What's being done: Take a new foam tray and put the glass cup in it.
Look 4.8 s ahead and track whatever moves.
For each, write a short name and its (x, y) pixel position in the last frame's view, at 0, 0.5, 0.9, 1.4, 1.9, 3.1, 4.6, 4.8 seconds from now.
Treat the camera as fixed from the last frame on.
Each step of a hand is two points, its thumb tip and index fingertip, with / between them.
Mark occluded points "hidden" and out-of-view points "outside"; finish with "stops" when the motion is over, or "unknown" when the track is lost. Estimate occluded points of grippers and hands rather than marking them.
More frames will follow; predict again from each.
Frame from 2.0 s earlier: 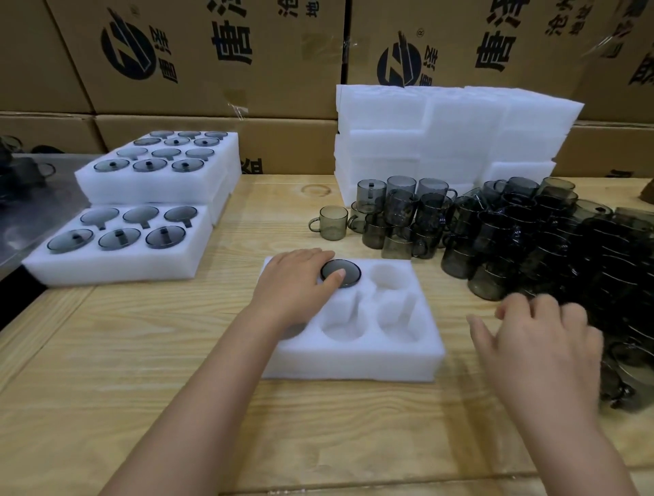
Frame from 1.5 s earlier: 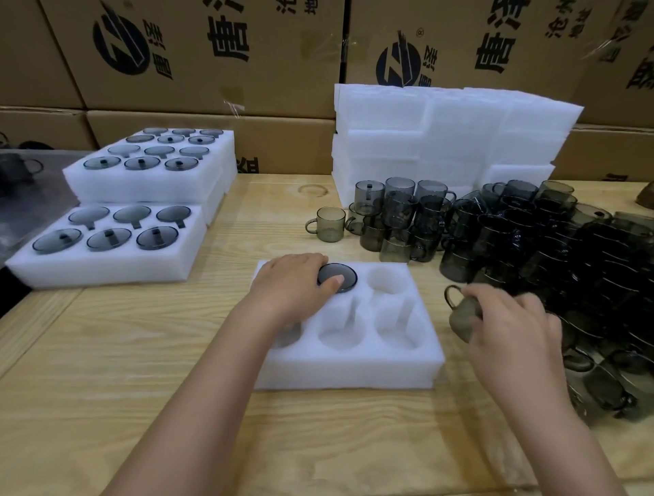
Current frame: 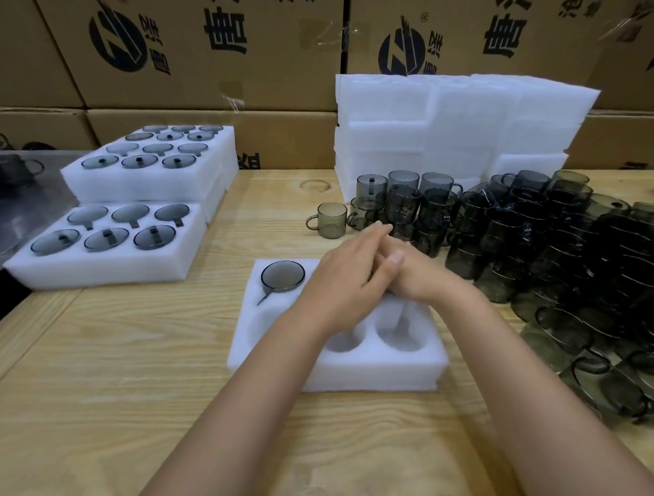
smoky glass cup: (588, 389) (588, 389) (588, 389) (578, 401) (485, 343) (282, 281) (271, 330) (273, 330)
left hand: (395, 251)/(392, 225) (324, 243)/(325, 234) (266, 282)/(265, 253) (264, 282)/(264, 257) (263, 282)/(264, 256) (259, 264)/(270, 232) (303, 246)/(321, 249) (287, 273)/(311, 263)
right hand: (359, 260)/(352, 255) (361, 258)/(357, 272) (400, 246)/(395, 248) (547, 374)/(543, 372) (486, 344)/(462, 302) (276, 309)/(289, 246) (253, 293)/(240, 264) (255, 313)/(243, 275)

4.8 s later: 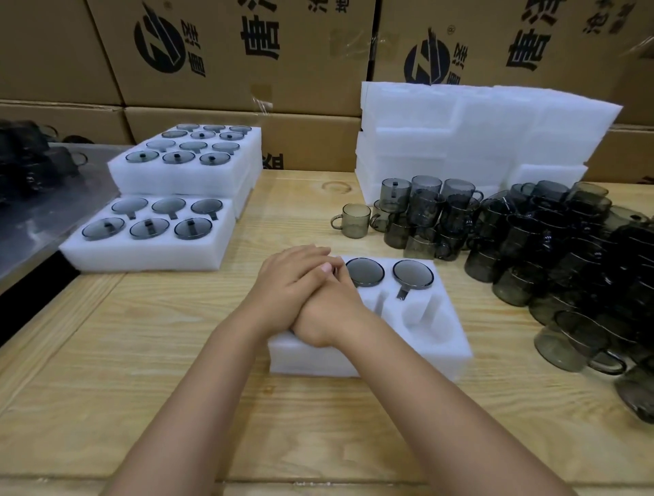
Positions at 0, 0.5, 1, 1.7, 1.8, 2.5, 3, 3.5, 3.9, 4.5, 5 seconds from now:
smoky glass cup: (355, 221) (355, 221) (355, 221) (358, 234) (356, 225) (339, 263) (361, 270) (375, 300) (374, 303) hidden hidden
left hand: (323, 265)/(342, 258) (286, 262)/(297, 248) (294, 270)/(298, 249) (292, 269)/(297, 249) (293, 268)/(298, 247) (340, 286)/(325, 249) (335, 272)/(333, 235) (355, 295)/(373, 280) (354, 299)/(369, 284) (415, 271)/(420, 274) (386, 267)/(374, 275)
right hand: (287, 302)/(276, 267) (281, 277)/(285, 249) (403, 206)/(393, 203) (370, 226)/(368, 232) (370, 222)/(369, 228) (344, 277)/(335, 270) (345, 297)/(362, 231) (344, 321)/(392, 288) (346, 327)/(387, 292) (338, 304)/(328, 258) (334, 284)/(322, 249)

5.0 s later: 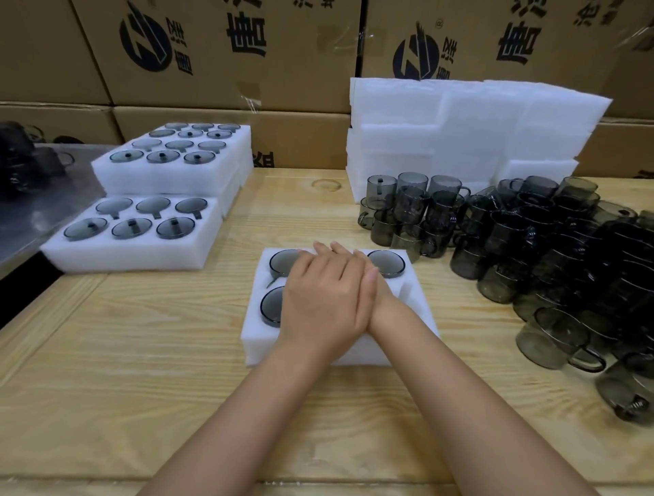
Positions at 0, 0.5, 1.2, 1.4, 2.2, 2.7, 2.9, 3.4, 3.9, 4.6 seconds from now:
white foam tray: (340, 308) (340, 308) (340, 308) (340, 308) (340, 308) (340, 308) (340, 308) (340, 308) (340, 308) (318, 261)
smoky glass cup: (386, 264) (386, 264) (386, 264) (386, 264) (386, 264) (386, 264) (386, 264) (386, 264) (376, 243) (366, 224)
smoky glass cup: (279, 307) (279, 307) (279, 307) (279, 307) (279, 307) (279, 307) (279, 307) (279, 307) (279, 307) (264, 257)
smoky glass cup: hidden hidden hidden hidden hidden (320, 280) (320, 280) (320, 280) (320, 280) (324, 265)
smoky glass cup: (441, 213) (441, 213) (439, 215) (404, 244) (364, 263) (383, 274) (383, 275) (384, 280) (382, 276) (379, 269)
left hand: (360, 266)/(351, 273) (367, 285)/(365, 248) (358, 279)/(353, 276) (359, 280)/(352, 254) (378, 275)/(349, 252) (380, 285)/(375, 259) (376, 281)/(372, 263) (369, 264)/(369, 256) (408, 255)/(403, 241) (245, 249)/(264, 250)
right hand: (314, 283)/(303, 248) (388, 210)/(385, 202) (454, 215)/(448, 207) (423, 247)/(414, 235) (368, 269)/(381, 241) (382, 274)/(391, 245) (382, 278)/(392, 250) (405, 254)/(405, 243) (358, 282)/(363, 235) (389, 256)/(385, 230)

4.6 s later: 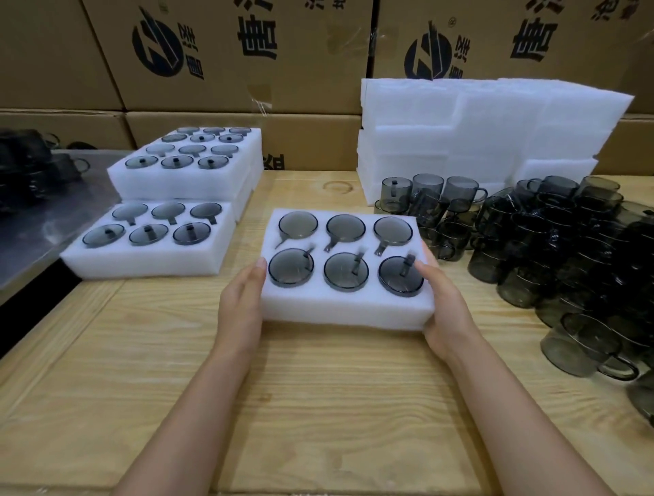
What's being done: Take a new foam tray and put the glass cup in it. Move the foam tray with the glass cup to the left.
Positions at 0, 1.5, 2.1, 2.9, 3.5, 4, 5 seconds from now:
white foam tray: (345, 270) (134, 201) stops
white foam tray: (411, 102) (411, 102) (411, 102) (411, 102) (405, 97) (380, 45) (363, 320)
smoky glass cup: (392, 231) (198, 177) stops
smoky glass cup: (291, 267) (78, 187) (82, 196) stops
smoky glass cup: (345, 271) (129, 191) (128, 198) stops
smoky glass cup: (401, 275) (181, 197) (176, 200) stops
left hand: (266, 256)/(282, 256) (125, 187)/(101, 213) (144, 204)/(91, 240) (308, 279)/(293, 241) (313, 285)/(302, 284) (314, 280)/(302, 263) (298, 286)/(294, 249)
right hand: (409, 261)/(404, 234) (348, 282)/(337, 269) (339, 283)/(334, 272) (338, 291)/(331, 278) (381, 106)/(394, 77) (382, 84)/(408, 78) (438, 315)/(429, 328)

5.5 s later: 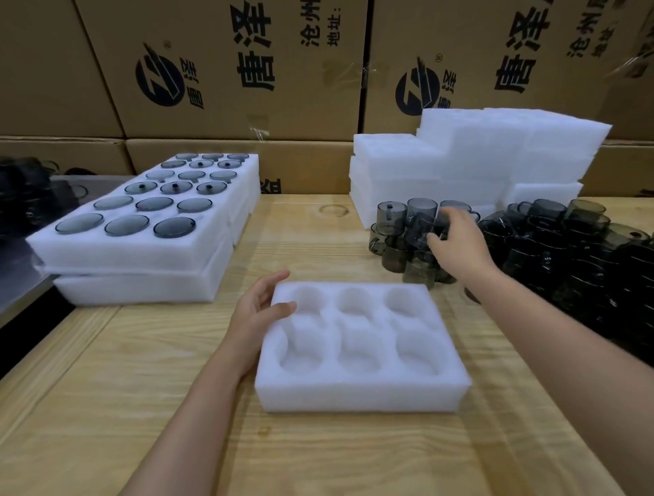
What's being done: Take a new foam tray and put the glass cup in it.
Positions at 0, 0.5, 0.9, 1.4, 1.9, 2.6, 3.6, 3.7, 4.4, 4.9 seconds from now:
smoky glass cup: (420, 232) (419, 229) (299, 264) (309, 270) (304, 274) (307, 293) (300, 306) (299, 307) (321, 302) (321, 302)
smoky glass cup: (420, 271) (420, 271) (420, 271) (420, 271) (420, 271) (420, 271) (420, 271) (420, 271) (427, 274) (440, 263)
left hand: (294, 310)/(293, 275) (290, 304)/(294, 278) (271, 274)/(291, 271) (288, 281)/(300, 264) (294, 285)/(307, 273) (307, 317)/(299, 273) (295, 302)/(292, 268) (293, 297)/(293, 269) (273, 272)/(289, 269) (283, 264)/(286, 247)
right hand: (431, 231)/(439, 207) (429, 228)/(425, 223) (320, 267)/(310, 263) (292, 269)/(306, 268) (296, 282)/(294, 236) (299, 284)/(298, 253) (278, 276)/(281, 274) (278, 279)/(284, 291) (435, 285)/(436, 280) (433, 266)/(439, 267)

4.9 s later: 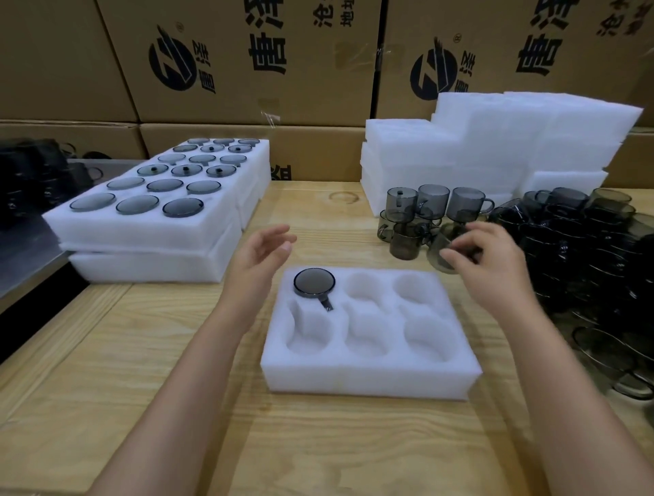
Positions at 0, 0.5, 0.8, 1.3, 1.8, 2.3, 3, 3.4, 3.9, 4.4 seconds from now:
white foam tray: (369, 332) (369, 332) (369, 332) (369, 332) (369, 332) (353, 310) (354, 310) (365, 315) stops
smoky glass cup: (449, 248) (374, 261) (369, 274) (362, 287) (359, 279) (355, 269) (355, 269) hidden hidden hidden
smoky glass cup: (401, 204) (401, 204) (401, 204) (401, 204) (401, 204) (401, 204) (379, 209) (363, 255) (355, 269) (370, 267)
left hand: (288, 246)/(292, 228) (368, 275)/(366, 231) (369, 293)/(359, 247) (361, 259)/(359, 264) (303, 233)/(301, 222) (291, 276)/(287, 251) (290, 267)/(284, 249) (364, 297)/(358, 241) (376, 296)/(345, 252) (369, 291)/(344, 232)
right hand: (442, 251)/(448, 253) (357, 261)/(364, 226) (356, 277)/(355, 244) (345, 268)/(342, 265) (342, 272)/(345, 260) (357, 226)/(352, 225) (394, 200)/(382, 194) (375, 264)/(364, 244) (368, 278)/(359, 239) (362, 267)/(378, 236)

